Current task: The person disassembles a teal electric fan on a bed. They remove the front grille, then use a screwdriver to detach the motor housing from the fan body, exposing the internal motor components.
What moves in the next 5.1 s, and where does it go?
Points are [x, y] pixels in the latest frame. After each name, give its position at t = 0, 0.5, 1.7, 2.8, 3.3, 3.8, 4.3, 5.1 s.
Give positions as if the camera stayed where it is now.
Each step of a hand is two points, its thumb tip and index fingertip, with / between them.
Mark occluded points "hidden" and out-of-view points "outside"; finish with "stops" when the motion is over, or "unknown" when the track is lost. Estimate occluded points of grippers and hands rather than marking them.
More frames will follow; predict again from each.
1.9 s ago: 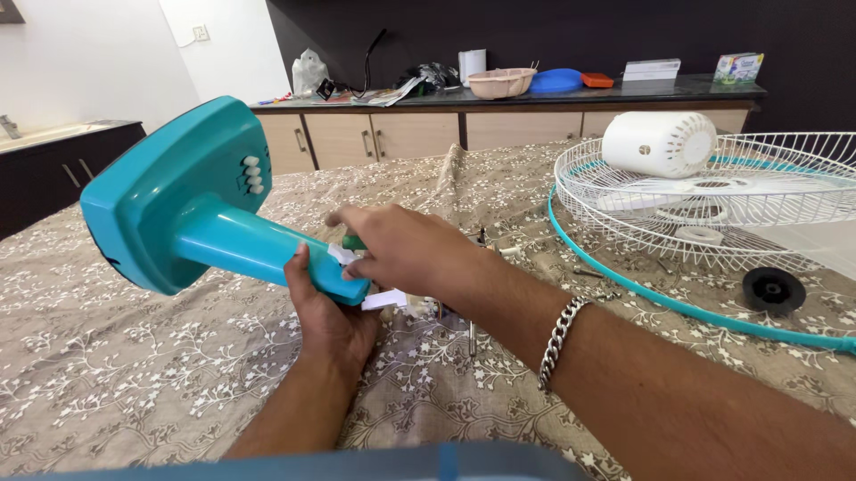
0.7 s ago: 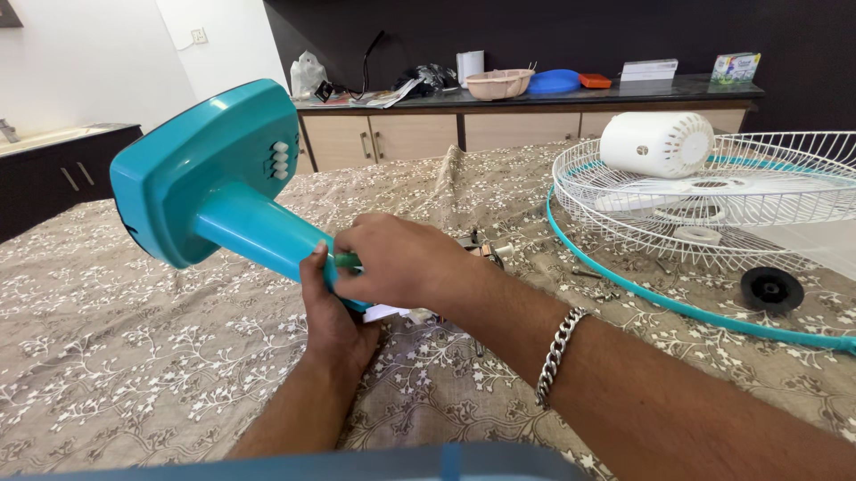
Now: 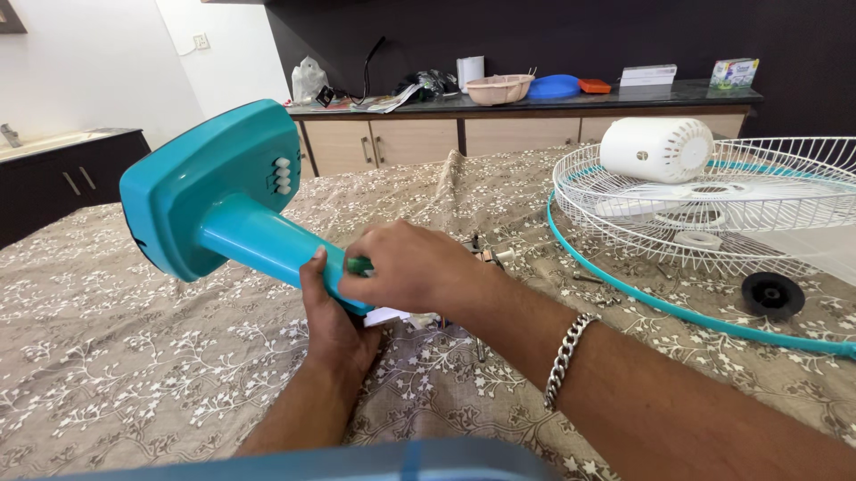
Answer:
teal fan base with neck: [230, 210] [234, 220] [236, 257] [172, 255] stops
fan motor with white bracket: [460, 294] [460, 294] [460, 294] [481, 276] [487, 275] [497, 271] [512, 268] [495, 256]
green-handled screwdriver: [358, 265] [400, 196] [535, 240] [524, 245] [523, 250] [525, 249] [532, 230] [516, 249]
small white plastic piece: hidden [387, 203] hidden hidden hidden [585, 263] stops
left hand: [316, 254]/[364, 251] [314, 256]/[339, 259] [356, 254]/[349, 264] [284, 279]/[217, 272] [496, 271]/[437, 262] [494, 294]/[446, 272] [485, 328]/[462, 242] [434, 314]/[475, 239]
right hand: [357, 288]/[352, 277] [383, 225]/[380, 204] [497, 254]/[516, 257] [507, 254]/[514, 262] [503, 254]/[515, 274] [504, 247]/[509, 270] [493, 243]/[496, 225] [484, 281]/[487, 229]

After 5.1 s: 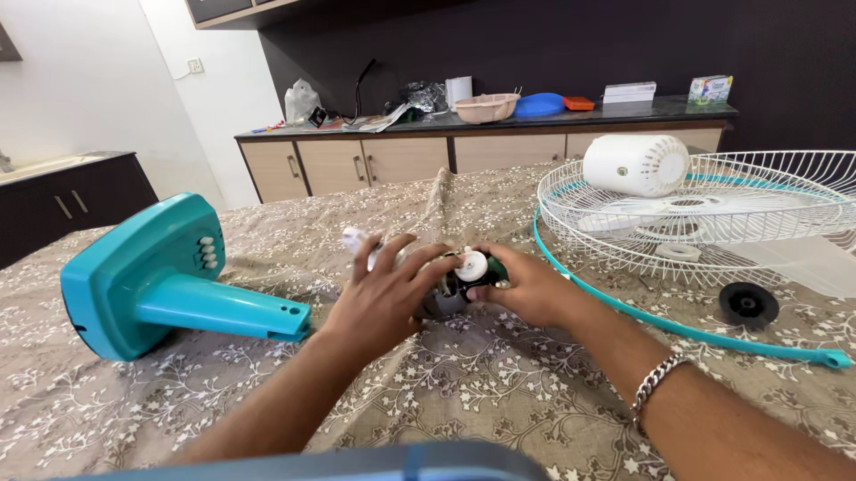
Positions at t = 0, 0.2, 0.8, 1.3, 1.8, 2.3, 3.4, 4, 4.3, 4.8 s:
fan motor with white bracket: [452, 283] [438, 282] [427, 284] [454, 292] [460, 287] [442, 269] [439, 272] [440, 273] stops
green-handled screwdriver: [496, 267] [489, 264] [483, 266] [501, 279] [511, 275] [524, 259] [503, 308] [494, 321] [495, 325] [503, 331]
flat metal link arm: hidden [431, 278] [427, 289] [469, 306] hidden hidden hidden hidden hidden hidden
left hand: [419, 331]/[456, 258] [425, 332]/[414, 248] [381, 278]/[376, 273] [466, 325]/[455, 258] [466, 324]/[458, 258] [448, 304]/[432, 256] [456, 297]/[430, 256] [455, 293]/[424, 254] [461, 296]/[431, 251] [466, 302]/[433, 249]
right hand: [466, 298]/[468, 248] [463, 300]/[461, 249] [463, 299]/[457, 244] [484, 307]/[469, 251] [491, 292]/[483, 246] [512, 255]/[512, 263] [495, 275]/[482, 301] [484, 290]/[461, 307] [484, 294]/[462, 310] [486, 299]/[476, 316]

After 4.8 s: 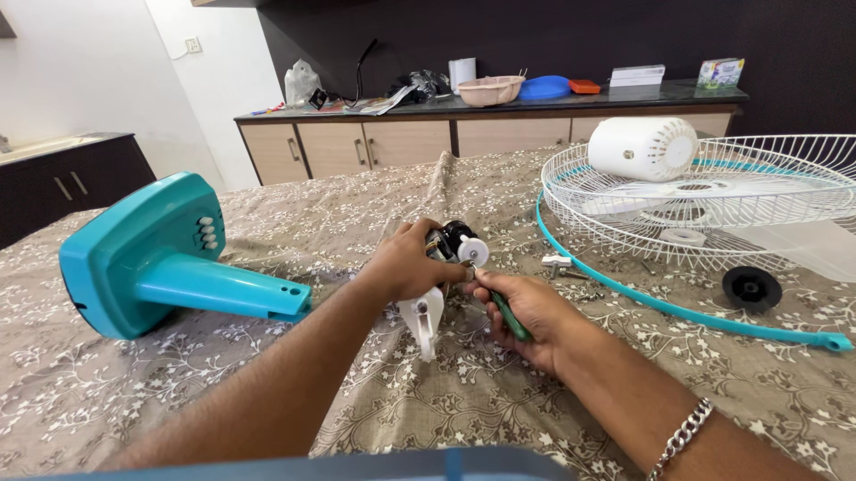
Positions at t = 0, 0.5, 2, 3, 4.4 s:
green-handled screwdriver: [503, 307] [509, 308] [488, 280] [499, 306] [496, 298]

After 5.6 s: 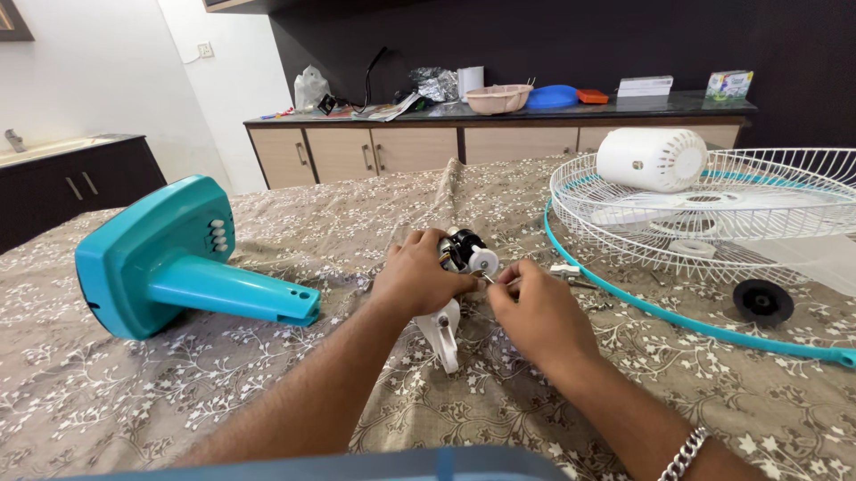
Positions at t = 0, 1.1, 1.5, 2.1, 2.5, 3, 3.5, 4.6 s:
green-handled screwdriver: [500, 286] [496, 280] [495, 276] [506, 273] [499, 269] [537, 257] [585, 273] [547, 256]
left hand: [477, 287]/[440, 235] [475, 285]/[439, 235] [479, 284]/[438, 235] [482, 291]/[446, 239] [485, 289]/[445, 238] [477, 293]/[446, 240] [477, 291]/[449, 241] [474, 305]/[452, 243]
right hand: [496, 289]/[506, 284] [494, 282]/[512, 265] [502, 284]/[500, 261] [479, 276]/[504, 307] [492, 279]/[497, 282] [519, 266]/[524, 253] [576, 288]/[581, 284] [517, 274]/[532, 282]

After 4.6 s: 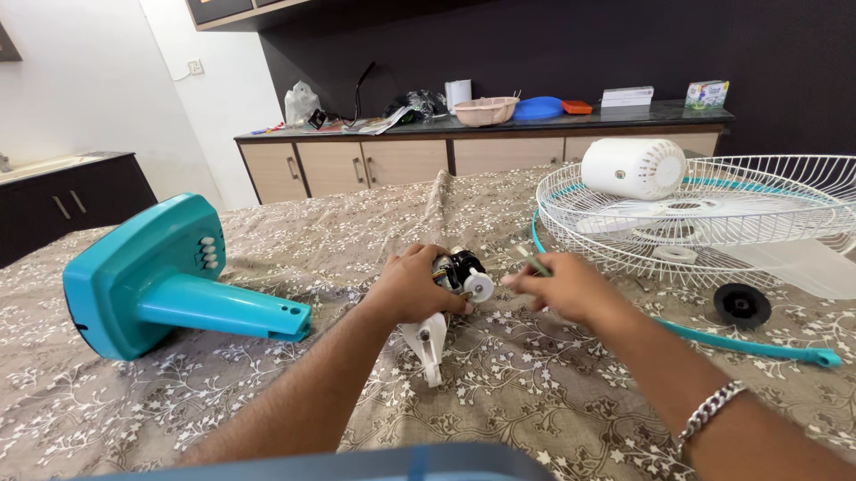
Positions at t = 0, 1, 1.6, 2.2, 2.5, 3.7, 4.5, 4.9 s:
fan motor with white bracket: [455, 275] [446, 291] [432, 305] [433, 303] [436, 299] [429, 300] [427, 291] [436, 286]
green-handled screwdriver: [536, 265] [494, 287] [505, 267] [510, 277] [515, 282] [500, 282] [501, 270] [517, 271]
left hand: [466, 315]/[443, 254] [451, 282]/[409, 255] [415, 350]/[378, 293] [392, 322]/[372, 293] [424, 353]/[409, 325] [418, 372]/[407, 358] [438, 352]/[405, 341] [425, 329]/[412, 310]
right hand: [507, 283]/[523, 290] [479, 296]/[487, 297] [465, 283]/[502, 288] [472, 283]/[500, 300] [479, 279]/[502, 303] [467, 280]/[501, 307] [448, 311]/[480, 287] [466, 285]/[501, 282]

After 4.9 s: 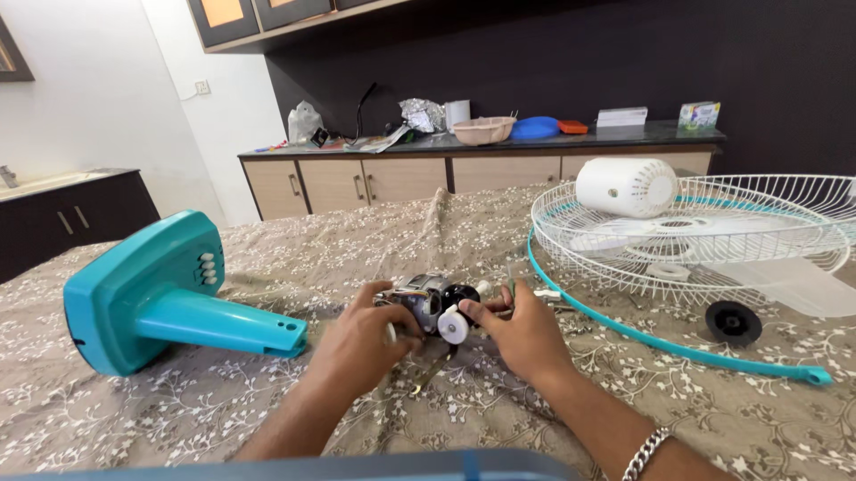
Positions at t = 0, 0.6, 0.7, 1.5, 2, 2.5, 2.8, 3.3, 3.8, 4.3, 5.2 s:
fan motor with white bracket: [433, 306] [415, 314] [413, 314] [404, 314] stops
green-handled screwdriver: [512, 291] [499, 304] [493, 304] [464, 316] [461, 323] [461, 324] [459, 319] [456, 318] [462, 322] stops
left hand: [422, 350]/[410, 331] [379, 316]/[351, 304] [391, 317]/[368, 306] [371, 341]/[375, 331] [370, 343]/[374, 330] [373, 346]/[376, 333] stops
right hand: [463, 305]/[497, 302] [461, 303]/[483, 324] [462, 302]/[474, 317] [436, 342]/[439, 322] [430, 340]/[438, 329] [433, 314]/[450, 351] [424, 345]/[434, 327] [420, 346]/[433, 327] [425, 342]/[438, 331] [432, 342]/[448, 341] [431, 341]/[445, 326]

